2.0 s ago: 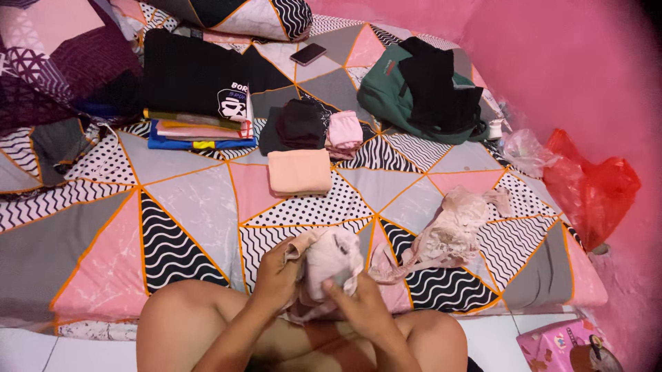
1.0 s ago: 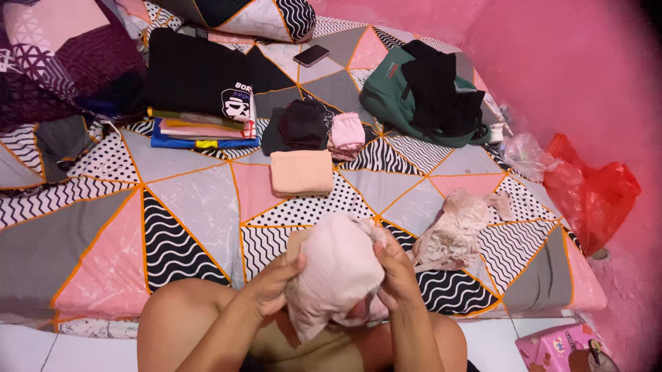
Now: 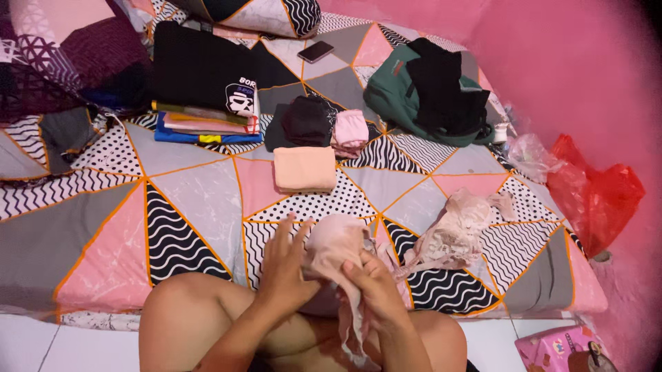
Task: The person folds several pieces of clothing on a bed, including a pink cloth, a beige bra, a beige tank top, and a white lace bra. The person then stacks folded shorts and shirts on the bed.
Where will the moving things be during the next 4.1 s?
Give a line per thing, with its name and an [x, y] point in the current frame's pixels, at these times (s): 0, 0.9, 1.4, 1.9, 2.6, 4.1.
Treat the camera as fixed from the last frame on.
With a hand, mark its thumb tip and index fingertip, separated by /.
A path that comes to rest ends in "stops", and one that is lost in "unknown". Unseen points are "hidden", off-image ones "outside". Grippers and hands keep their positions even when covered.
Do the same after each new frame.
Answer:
plain pale pink bra: [337, 256] [319, 252] [301, 247] [321, 262] [341, 279] [272, 257]
left hand: [318, 277]/[303, 225] [292, 241]/[298, 233] [275, 241]/[270, 222] [302, 258]/[314, 237] [346, 316]/[340, 254] [258, 237]/[259, 223]
right hand: [345, 260]/[335, 251] [347, 274]/[353, 286] [322, 293]/[337, 277] [300, 319]/[315, 266] [346, 261]/[341, 262] [382, 277]/[371, 282]

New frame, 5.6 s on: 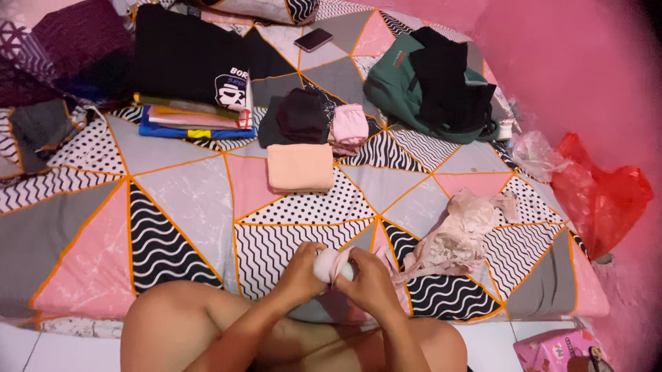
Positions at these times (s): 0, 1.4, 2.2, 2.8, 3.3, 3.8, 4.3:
plain pale pink bra: [333, 267] [362, 177] stops
pale lace bra: [459, 235] [430, 221] [366, 244] [362, 249] [335, 244] [348, 255] [310, 253]
left hand: [327, 285]/[324, 252] [416, 214]/[411, 232] [354, 231]/[349, 221] [322, 240]/[331, 225] [320, 220]/[339, 224] [306, 222]/[325, 219] [304, 227]/[314, 216]
right hand: [337, 277]/[347, 266] [438, 228]/[440, 211] [369, 256]/[370, 241] [385, 255]/[389, 240] [345, 274]/[357, 254] [384, 253]/[399, 244] [354, 285]/[352, 265]

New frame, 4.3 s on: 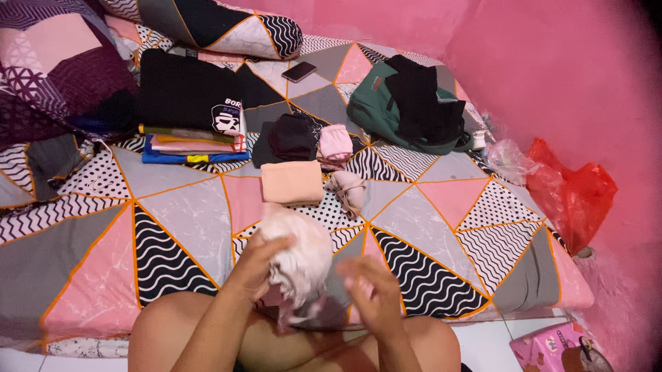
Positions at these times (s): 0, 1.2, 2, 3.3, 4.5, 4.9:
pale lace bra: [297, 258] [344, 281] [341, 272] [342, 249] [274, 258] [263, 259]
left hand: [292, 237]/[301, 227] [324, 288]/[322, 238] [323, 284]/[333, 261] [320, 280]/[325, 253] [267, 239]/[271, 227] [254, 240]/[257, 225]
right hand: [341, 288]/[338, 269] [347, 283]/[342, 268] [345, 272]/[356, 267] [329, 278]/[342, 252] [304, 302]/[308, 279] [334, 286]/[331, 275]

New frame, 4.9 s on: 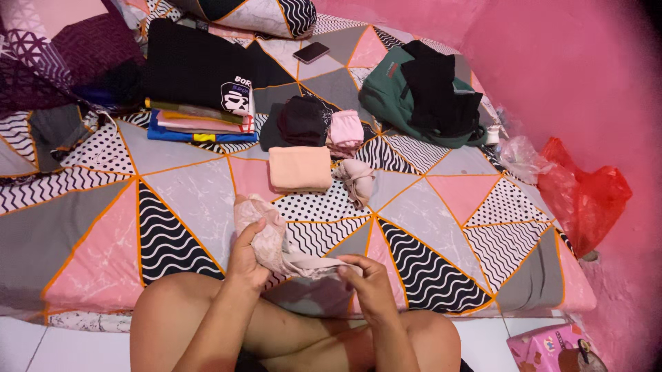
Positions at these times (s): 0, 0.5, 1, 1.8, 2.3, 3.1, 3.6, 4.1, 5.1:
pale lace bra: [271, 240] [278, 240] [288, 246] [260, 249] [300, 251] [347, 271] [343, 267] [345, 266] [396, 186]
left hand: [263, 220]/[266, 206] [270, 224]/[272, 209] [285, 231]/[290, 218] [246, 221]/[255, 214] [301, 252]/[297, 230] [347, 297]/[333, 248] [340, 284]/[340, 238] [342, 265]/[338, 248] [373, 230]/[374, 198]
right hand: [342, 271]/[338, 260] [365, 259]/[363, 259] [376, 263]/[387, 256] [322, 322]/[337, 320] [390, 264]/[377, 236] [357, 264]/[361, 251] [362, 278]/[365, 249] [348, 260]/[353, 255] [379, 206]/[405, 188]

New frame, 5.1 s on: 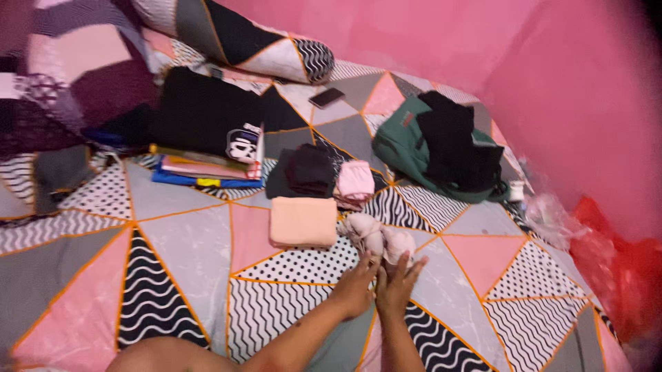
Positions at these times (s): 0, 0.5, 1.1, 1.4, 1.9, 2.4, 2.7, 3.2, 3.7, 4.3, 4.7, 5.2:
folded black printed T-shirt with olive garment: [209, 116] [209, 116] [209, 116] [209, 116] [209, 116] [209, 116] [206, 120] [216, 119] [214, 110] [188, 269] [193, 256] [202, 285]
left hand: [372, 295]/[374, 259] [324, 300]/[321, 263] [252, 273]/[253, 246] [203, 280]/[198, 248] [198, 242]/[194, 214] [178, 185]/[166, 175] [170, 138]/[159, 144] [183, 122]/[184, 122] [185, 116]/[178, 109] [148, 275]/[157, 265] [148, 264]/[127, 255] [212, 200]/[186, 178]
right hand: [380, 267]/[408, 251] [355, 312]/[381, 294] [266, 258]/[265, 244] [250, 248]/[250, 233] [273, 247]/[270, 238] [263, 194]/[259, 196] [270, 154]/[266, 166] [266, 142]/[266, 146] [257, 121]/[256, 119] [229, 287]/[232, 275] [225, 273]/[229, 271] [252, 187]/[255, 187]

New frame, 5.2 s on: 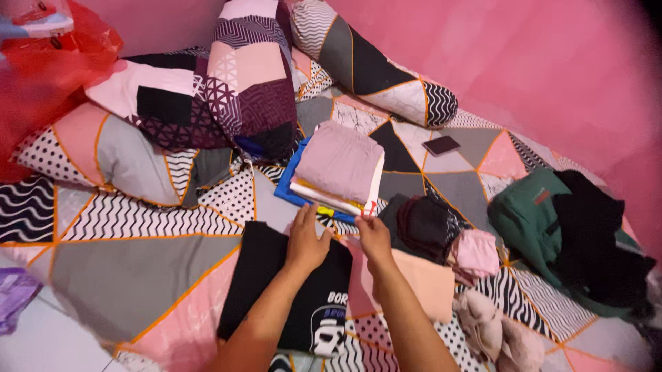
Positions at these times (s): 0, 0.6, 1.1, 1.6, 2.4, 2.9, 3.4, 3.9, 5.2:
folded mauve pleated shorts with yellow garment: [338, 161] [338, 156] [317, 226] [253, 266] [167, 263] stops
folded white T-shirt with red print: [331, 198] [331, 198] [331, 198] [331, 198] [331, 198] [339, 168] [319, 196] [288, 284] [288, 284]
left hand: [329, 228]/[311, 201] [310, 179]/[304, 183] [295, 211]/[318, 198] [218, 272]/[224, 250] [229, 243]/[200, 215] [307, 180]/[288, 175] [266, 206]/[254, 198] [233, 304]/[230, 290] [317, 263]/[309, 243]
right hand: [359, 220]/[358, 219] [353, 177]/[357, 190] [356, 243]/[356, 235] [290, 286]/[300, 254] [313, 247]/[313, 243] [367, 205]/[372, 207] [358, 239]/[360, 234] [326, 328]/[324, 329] [334, 201]/[333, 185]

